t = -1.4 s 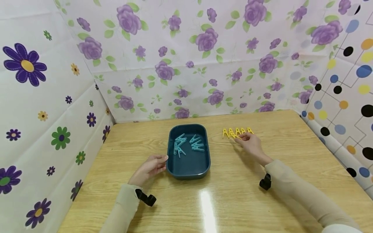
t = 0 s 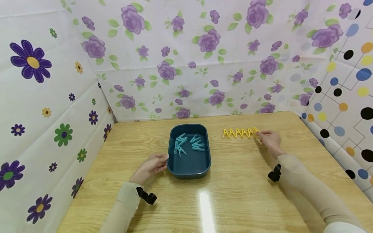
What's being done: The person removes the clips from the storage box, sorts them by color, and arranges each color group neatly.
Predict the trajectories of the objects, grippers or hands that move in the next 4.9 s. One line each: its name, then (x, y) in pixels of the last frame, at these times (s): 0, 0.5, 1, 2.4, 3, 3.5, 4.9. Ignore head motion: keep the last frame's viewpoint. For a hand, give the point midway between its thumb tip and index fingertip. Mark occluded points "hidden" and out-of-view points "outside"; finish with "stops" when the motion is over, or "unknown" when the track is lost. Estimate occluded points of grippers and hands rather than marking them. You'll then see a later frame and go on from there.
teal clothes clip: (198, 148) (198, 148) (198, 148) (198, 148) (198, 148) (198, 148) (191, 139)
right hand: (254, 132) (256, 132) (257, 133) (219, 131) (198, 140) (192, 143) (190, 139)

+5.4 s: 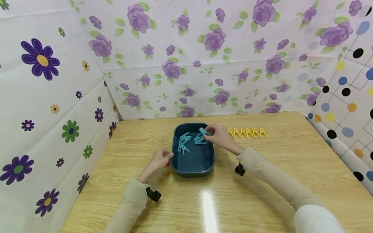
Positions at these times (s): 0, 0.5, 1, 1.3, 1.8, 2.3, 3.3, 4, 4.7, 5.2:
teal clothes clip: (205, 132) (218, 132) (224, 136) (226, 141) (229, 144) (231, 147) (225, 147) stops
right hand: (201, 134) (214, 133) (221, 139) (225, 145) (227, 147) (230, 143) (224, 148) (203, 133) (199, 141) (197, 144)

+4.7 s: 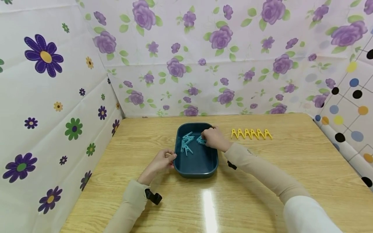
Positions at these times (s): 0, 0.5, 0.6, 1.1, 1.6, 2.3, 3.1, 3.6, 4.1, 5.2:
teal clothes clip: (202, 142) (202, 144) (202, 145) (204, 150) (204, 142) (219, 135) (236, 143) (236, 148) (238, 149) hidden
right hand: (202, 141) (201, 144) (201, 144) (204, 149) (200, 142) (215, 135) (233, 145) (236, 148) (234, 143) (209, 130)

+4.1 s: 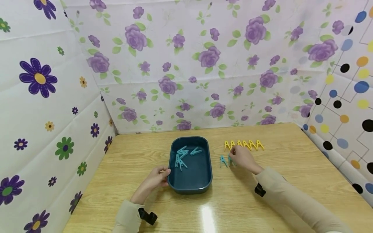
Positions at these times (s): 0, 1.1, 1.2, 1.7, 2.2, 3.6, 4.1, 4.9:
teal clothes clip: (195, 151) (195, 151) (195, 151) (195, 151) (194, 151) (192, 149) (199, 146) (214, 145)
right hand: (227, 154) (201, 142) (200, 141) (195, 145) (194, 146) (192, 149) (198, 146) (212, 147)

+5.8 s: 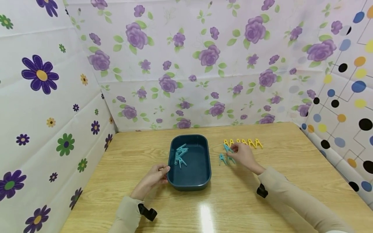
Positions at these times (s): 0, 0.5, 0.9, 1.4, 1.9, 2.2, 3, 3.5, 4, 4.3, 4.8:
teal clothes clip: (228, 150) (237, 153) (238, 156) stops
right hand: (225, 151) (234, 156) (237, 158) (237, 156) (227, 147) (217, 145) (195, 145) (185, 147) (180, 155) (178, 161) (183, 155)

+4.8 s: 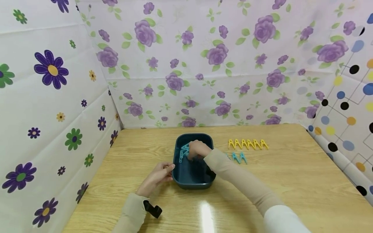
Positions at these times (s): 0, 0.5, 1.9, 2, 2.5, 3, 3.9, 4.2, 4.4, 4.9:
teal clothes clip: (188, 154) (191, 146) (216, 144) (217, 147) (227, 151) (236, 156) (251, 156) stops
right hand: (188, 154) (194, 148) (215, 147) (216, 148) (226, 152) (233, 156) (250, 159) (249, 159) (250, 159) (254, 160)

